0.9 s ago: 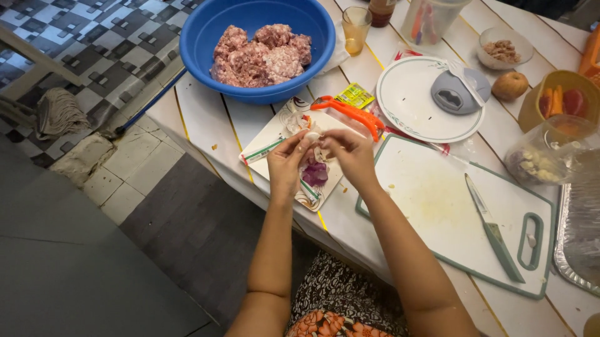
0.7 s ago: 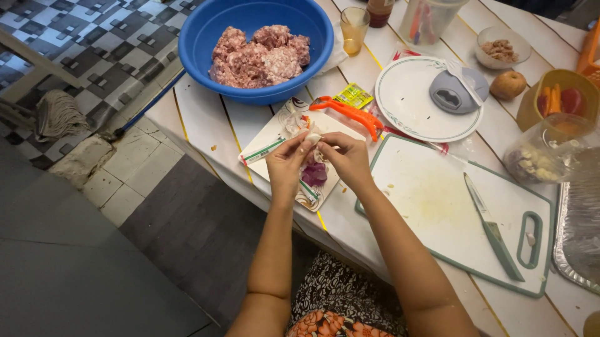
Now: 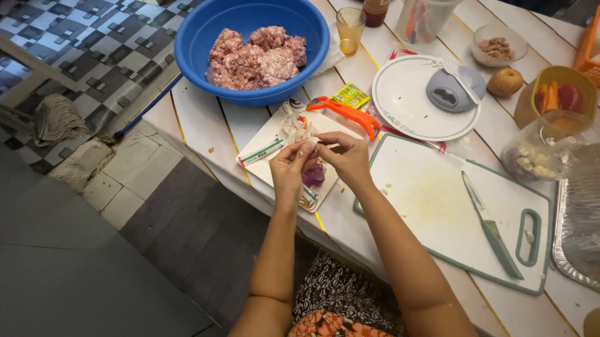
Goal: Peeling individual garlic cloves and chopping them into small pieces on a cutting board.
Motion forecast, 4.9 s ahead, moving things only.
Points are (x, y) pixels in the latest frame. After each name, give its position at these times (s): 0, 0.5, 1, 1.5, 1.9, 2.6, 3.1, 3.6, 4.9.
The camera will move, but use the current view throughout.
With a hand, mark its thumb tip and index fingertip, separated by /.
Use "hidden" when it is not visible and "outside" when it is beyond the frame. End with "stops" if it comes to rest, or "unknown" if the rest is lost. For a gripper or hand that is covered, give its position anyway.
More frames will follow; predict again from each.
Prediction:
white garlic clove: (312, 142) (278, 138) (307, 152) (307, 146) (312, 146) (313, 142) (316, 144) (309, 151) (305, 144)
left hand: (308, 144)/(308, 140) (277, 142)/(269, 131) (300, 149)/(307, 146) (306, 151)/(307, 141) (314, 151)/(306, 138) (315, 152)/(307, 135) (321, 156)/(313, 138) (305, 154)/(302, 139) (301, 148)/(305, 139)
right hand: (315, 146)/(315, 134) (347, 131)/(338, 139) (315, 152)/(312, 140) (312, 153)/(314, 139) (314, 152)/(318, 143) (318, 152)/(315, 146) (321, 149)/(322, 145) (327, 147)/(320, 132) (329, 144)/(327, 141)

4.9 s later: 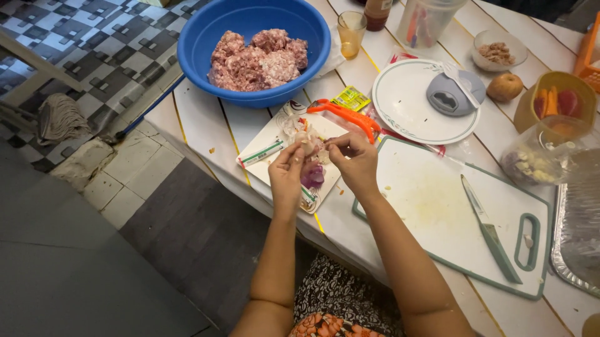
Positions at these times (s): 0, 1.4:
right hand: (329, 147)/(327, 143) (305, 151)/(308, 138)

